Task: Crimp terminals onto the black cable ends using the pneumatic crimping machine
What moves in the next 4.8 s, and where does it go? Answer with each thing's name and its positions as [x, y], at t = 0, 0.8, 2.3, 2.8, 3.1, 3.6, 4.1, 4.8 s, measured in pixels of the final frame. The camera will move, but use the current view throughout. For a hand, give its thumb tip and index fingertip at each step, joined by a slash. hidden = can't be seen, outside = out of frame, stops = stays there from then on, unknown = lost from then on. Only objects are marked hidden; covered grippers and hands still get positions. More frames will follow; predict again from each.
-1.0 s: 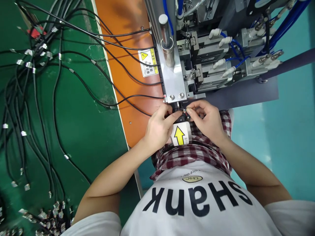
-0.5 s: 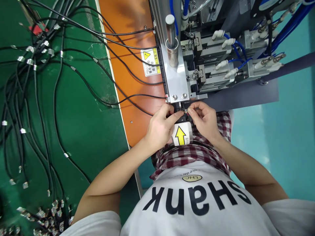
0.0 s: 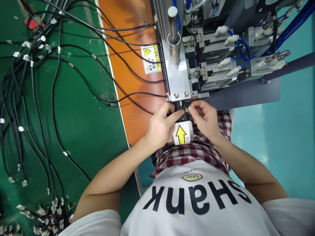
black cable with white labels: [94, 57] [93, 54] [85, 51] [89, 58] [90, 58] [92, 58] [87, 53] [55, 54]
left hand: [175, 116]/[184, 112] [174, 116]/[182, 114] [174, 118]/[184, 116] [174, 118]/[183, 114] [175, 118]/[183, 115] [175, 118]/[183, 114] [171, 120]/[178, 115] [161, 123]/[167, 111]
right hand: [189, 108]/[190, 110] [190, 108]/[192, 112] [193, 109]/[192, 111] [195, 110]/[194, 113] [190, 118]/[189, 118] [191, 112]/[191, 113] [194, 109]/[192, 111] [209, 117]/[206, 117]

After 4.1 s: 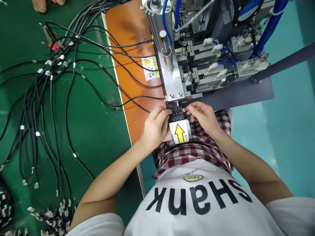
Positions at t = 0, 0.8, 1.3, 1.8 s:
black cable with white labels: [100, 66] [78, 68] hidden hidden
black cable with white labels: [74, 66] [74, 66] [63, 87] [86, 104]
left hand: [168, 117]/[174, 114] [160, 121]/[165, 110] [58, 204]/[72, 189] [117, 166]/[127, 152]
right hand: [189, 107]/[187, 110] [202, 114]/[201, 115] [183, 148]/[175, 136] [190, 162]/[187, 152]

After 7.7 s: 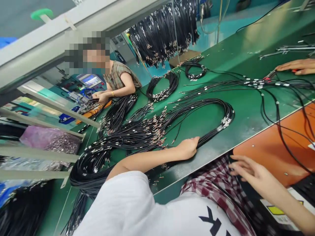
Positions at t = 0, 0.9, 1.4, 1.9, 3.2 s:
bundle of black cables: [225, 122] outside [240, 110] [246, 110] [246, 119]
clear plastic wrap strip: hidden outside [242, 118] [247, 115] [243, 132]
left hand: [196, 151]/[200, 140] [215, 103]/[208, 106] [211, 102]/[212, 94] [243, 111]/[253, 109] [247, 121]/[244, 120]
right hand: [233, 160]/[229, 156] outside [259, 130]/[258, 127] [246, 129]/[237, 128] [242, 153]/[232, 147]

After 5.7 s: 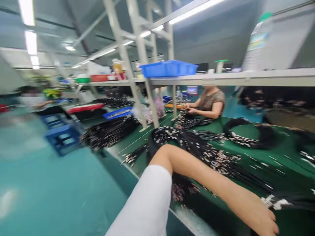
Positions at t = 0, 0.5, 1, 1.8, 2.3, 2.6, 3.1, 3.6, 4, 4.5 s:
bundle of black cables: [276, 203] [239, 181] [236, 181] [270, 188] [279, 196] [278, 196] [281, 197] [300, 213] [301, 214] outside
clear plastic wrap strip: hidden hidden hidden [267, 199] [271, 203] [269, 202] [270, 203] [282, 217] [284, 219] hidden
left hand: [272, 223]/[280, 215] [220, 203]/[215, 211] [238, 214]/[229, 211] [268, 200]/[269, 205] [282, 217]/[280, 216] [284, 222]/[277, 218] [286, 222]/[275, 221] outside/[285, 233] outside outside

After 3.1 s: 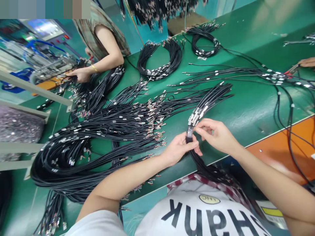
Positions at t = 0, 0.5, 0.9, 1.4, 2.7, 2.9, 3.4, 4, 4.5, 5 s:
bundle of black cables: [194, 118] [208, 120] [208, 120] [218, 111] hidden hidden hidden [222, 135] [222, 135] [218, 144]
orange-handled scissors: hidden hidden hidden hidden hidden hidden outside [305, 110] [248, 155] [222, 132]
clear plastic wrap strip: [190, 132] [200, 134] [201, 134] hidden hidden hidden hidden [210, 137] [210, 138] [209, 145]
left hand: [202, 143]/[197, 144] [208, 146]/[205, 143] [209, 146]/[205, 145] [216, 142]/[210, 146] unknown
right hand: [197, 130]/[195, 133] [205, 137]/[208, 144] [211, 137]/[209, 137] [207, 135]/[207, 133] outside outside outside outside/[305, 113] [256, 161]/[241, 159] [219, 138]/[221, 132]

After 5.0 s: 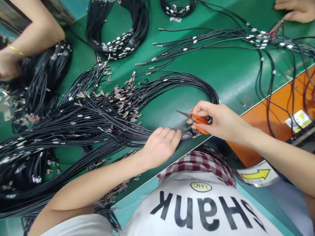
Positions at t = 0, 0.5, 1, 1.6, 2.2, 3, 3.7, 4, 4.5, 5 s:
bundle of black cables: [196, 132] [194, 128] [204, 127] [201, 131] [203, 135] [210, 130] [211, 130] [212, 127] stops
orange-handled scissors: [198, 120] [194, 129] [204, 141] [211, 132] [205, 151] [221, 145] [221, 145] [221, 142] [223, 144] [223, 141]
clear plastic wrap strip: [186, 136] [184, 131] [188, 132] [190, 138] [189, 143] [193, 135] [199, 138] [184, 144] [190, 134] [189, 135]
left hand: [177, 139]/[180, 132] [179, 139]/[178, 134] [183, 137]/[195, 133] [191, 156]/[189, 153] [185, 135]/[190, 131] [198, 191]/[208, 187] [198, 147]/[189, 145] [193, 180]/[193, 172] [205, 125]/[198, 135] [184, 162]/[189, 157]
right hand: [195, 127]/[196, 120] [195, 130]/[192, 127] [204, 143]/[200, 147] [204, 135]/[213, 128] [192, 161]/[200, 150] [209, 147]/[217, 138] [209, 147]/[217, 138] [211, 144]/[219, 137] stops

